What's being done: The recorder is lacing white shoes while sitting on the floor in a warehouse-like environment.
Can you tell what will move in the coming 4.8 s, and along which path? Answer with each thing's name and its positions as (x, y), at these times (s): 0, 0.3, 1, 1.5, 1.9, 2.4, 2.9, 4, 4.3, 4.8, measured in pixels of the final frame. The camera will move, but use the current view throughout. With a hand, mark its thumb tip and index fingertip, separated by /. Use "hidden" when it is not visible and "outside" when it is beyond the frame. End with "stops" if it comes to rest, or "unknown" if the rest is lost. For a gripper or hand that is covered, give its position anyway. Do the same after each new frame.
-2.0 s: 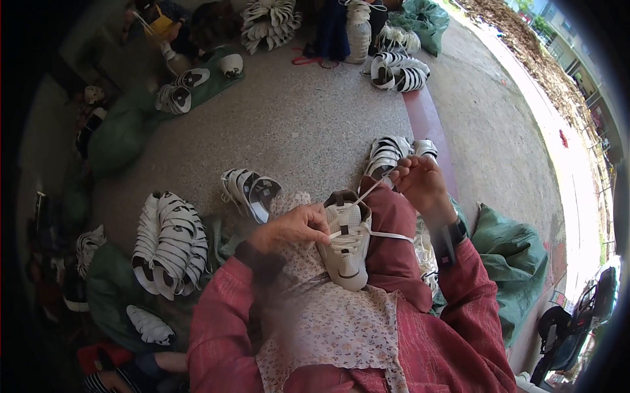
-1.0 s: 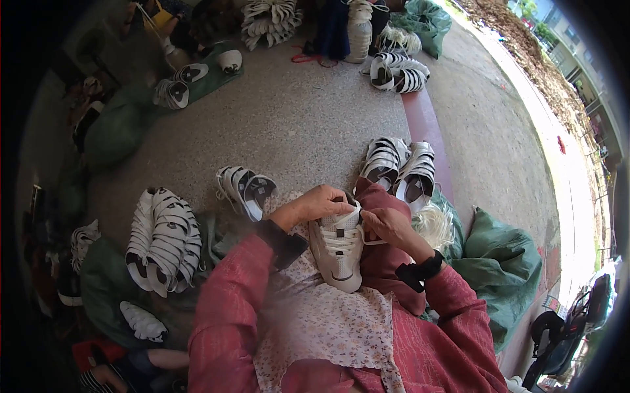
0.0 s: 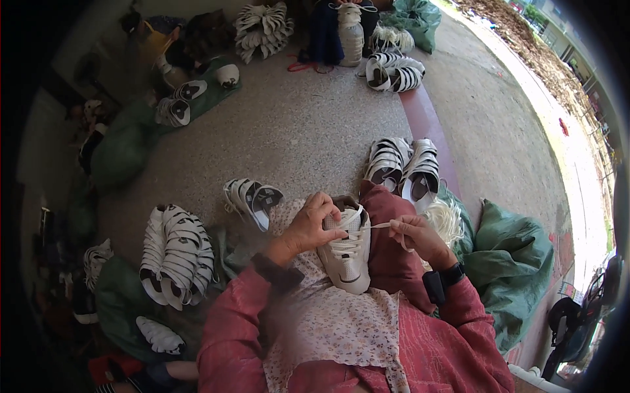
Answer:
left hand: (343, 234)/(335, 220) (348, 229)/(343, 219) (381, 217)/(384, 218) (291, 177)/(309, 184) (255, 222)/(270, 224) (264, 258)/(284, 266) (244, 212)/(261, 212) (332, 242)/(329, 233) (336, 238)/(331, 230) (339, 237)/(336, 231)
right hand: (396, 221)/(393, 235) (400, 211)/(393, 221) (385, 211)/(384, 224) (392, 192)/(387, 201) (440, 208)/(434, 213) (439, 210)/(434, 208) (465, 185)/(456, 179) (456, 198)/(451, 191) (473, 179)/(465, 167) (460, 179)/(452, 173)

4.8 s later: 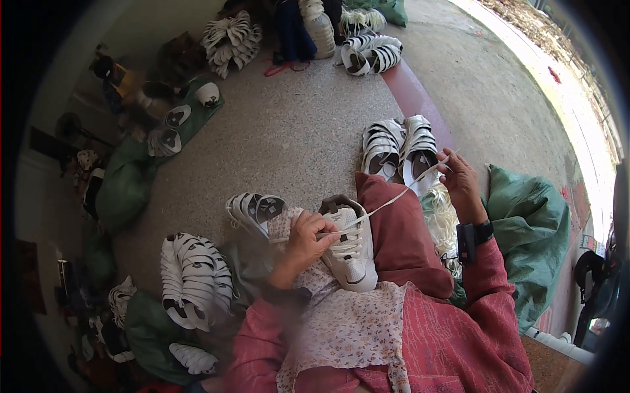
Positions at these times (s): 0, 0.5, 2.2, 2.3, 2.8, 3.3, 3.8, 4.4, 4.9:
white shoelace: (354, 224) (357, 225) (350, 232) (341, 226) (338, 231) (350, 240) (352, 241) (342, 236) (333, 238)
left hand: (338, 238)/(334, 233) (348, 235)/(342, 233) (326, 211)/(324, 210) (269, 192)/(264, 193) (297, 223)/(295, 214) (359, 223)/(360, 219) (362, 217)/(358, 216) (323, 208)/(315, 206) (280, 227)/(292, 220)
right hand: (454, 153)/(445, 148) (454, 157)/(446, 152) (365, 219)/(358, 211) (366, 220)/(358, 214) (377, 218)/(373, 213) (379, 226)/(378, 218) (374, 220)/(378, 215) (370, 222)/(361, 214) (370, 211)/(364, 206)

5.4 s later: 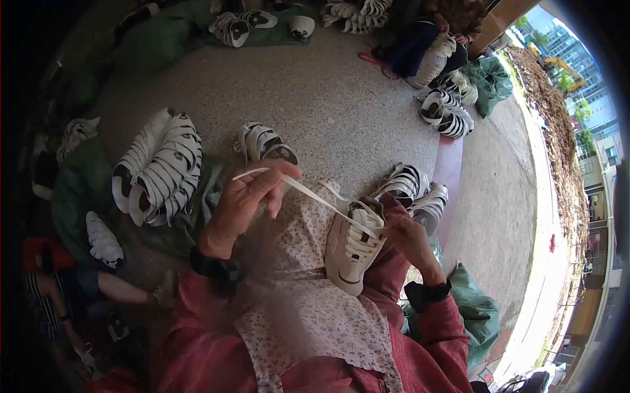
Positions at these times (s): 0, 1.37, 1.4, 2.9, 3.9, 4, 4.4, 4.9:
white shoelace: (354, 226) (355, 240) (355, 239) (356, 241) (356, 230) (359, 230) (362, 228) (364, 235)
left hand: (272, 167)/(293, 171) (340, 221)/(336, 224) (340, 221)/(336, 225) (337, 225)/(330, 229) (320, 248)/(319, 240) (325, 250)/(322, 243) (356, 227)/(346, 227) (343, 233)/(338, 228)
right hand: (386, 233)/(387, 231) (359, 225)/(357, 218) (359, 225)/(356, 218) (355, 225)/(353, 220) (388, 221)/(390, 220) (397, 219)/(397, 220) (415, 224)/(417, 225) (381, 249)/(383, 245)

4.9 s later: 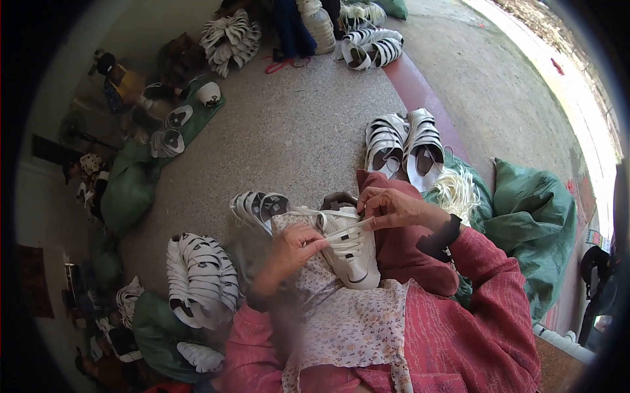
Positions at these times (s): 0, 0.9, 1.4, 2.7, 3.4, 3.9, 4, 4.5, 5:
left hand: (325, 244)/(320, 243) (339, 210)/(337, 205) (324, 258)/(317, 255) (323, 247)/(321, 241) (340, 254)/(335, 252) (336, 263)/(332, 256) (337, 265)/(335, 259) (330, 251)/(326, 247) (328, 268)/(326, 263)
right hand: (367, 233)/(371, 226) (379, 192)/(380, 195) (371, 234)/(373, 230) (371, 228)/(372, 221) (365, 232)/(363, 227) (372, 242)/(362, 234) (373, 238)/(363, 231) (368, 252)/(368, 246) (375, 241)/(365, 235)

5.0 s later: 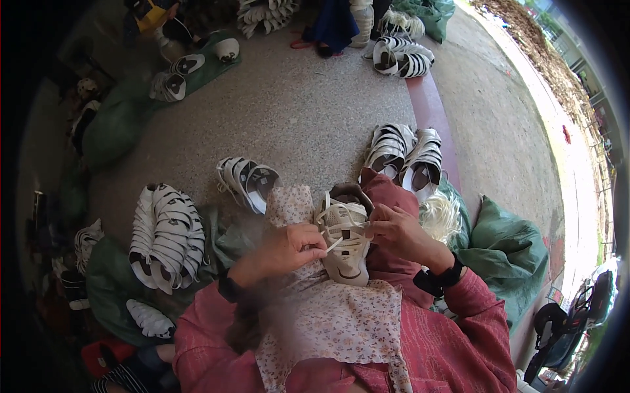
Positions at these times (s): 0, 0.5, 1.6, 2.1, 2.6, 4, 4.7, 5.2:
white shoelace: (344, 228) (349, 230) (349, 231) (348, 231) (348, 229) (347, 230) (339, 225) (327, 219)
left hand: (323, 257)/(322, 251) (341, 224)/(343, 201) (329, 232)/(318, 233) (328, 214)/(322, 231) (322, 227)/(322, 230) (318, 251)/(311, 245) (330, 191)/(323, 191) (326, 185)/(322, 178)
right hand: (375, 241)/(368, 233) (377, 237)/(384, 228) (377, 231)/(371, 224) (375, 228)/(372, 224) (383, 228)/(384, 221) (379, 242)/(378, 239) (348, 205)/(348, 201) (336, 209)/(344, 201)

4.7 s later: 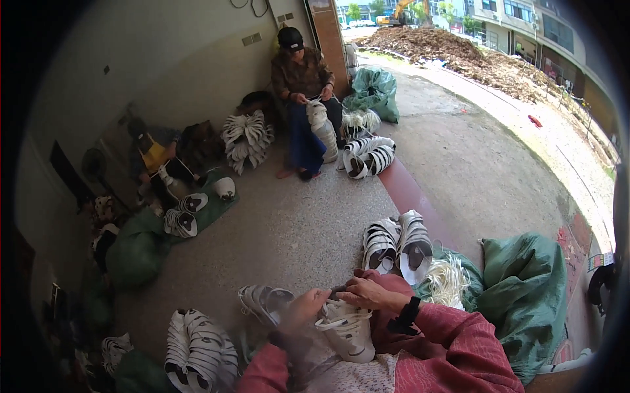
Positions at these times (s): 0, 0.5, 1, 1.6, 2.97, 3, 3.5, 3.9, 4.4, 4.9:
white shoe upper: (346, 327) (344, 327) (347, 331) (346, 326) (286, 328) (285, 329) (264, 348) (339, 333) (348, 348) hidden
white shoelace: (343, 317) (331, 316) (337, 321) (345, 318) (271, 321) (270, 322) (249, 340) (335, 327) hidden hidden
white shoe upper: hidden hidden hidden hidden (348, 329) (348, 329) (355, 313) (390, 278) (354, 310) (348, 320)
left hand: (328, 294)/(324, 296) (323, 291)/(320, 286) (344, 282)/(348, 276) (315, 310)/(318, 308) (254, 303)/(256, 294) (254, 305)/(255, 297) (231, 330)/(231, 322) (332, 309)/(333, 302) (343, 306)/(345, 294) (331, 289)/(325, 275)
right hand: (343, 301)/(344, 298) (336, 306)/(341, 299) (346, 310)/(342, 302) (382, 263)/(378, 262) (345, 296)/(347, 290) (343, 295)/(343, 288) (339, 272)/(335, 266) (387, 262)/(381, 247) (363, 269)/(357, 266) (344, 281)/(339, 274)

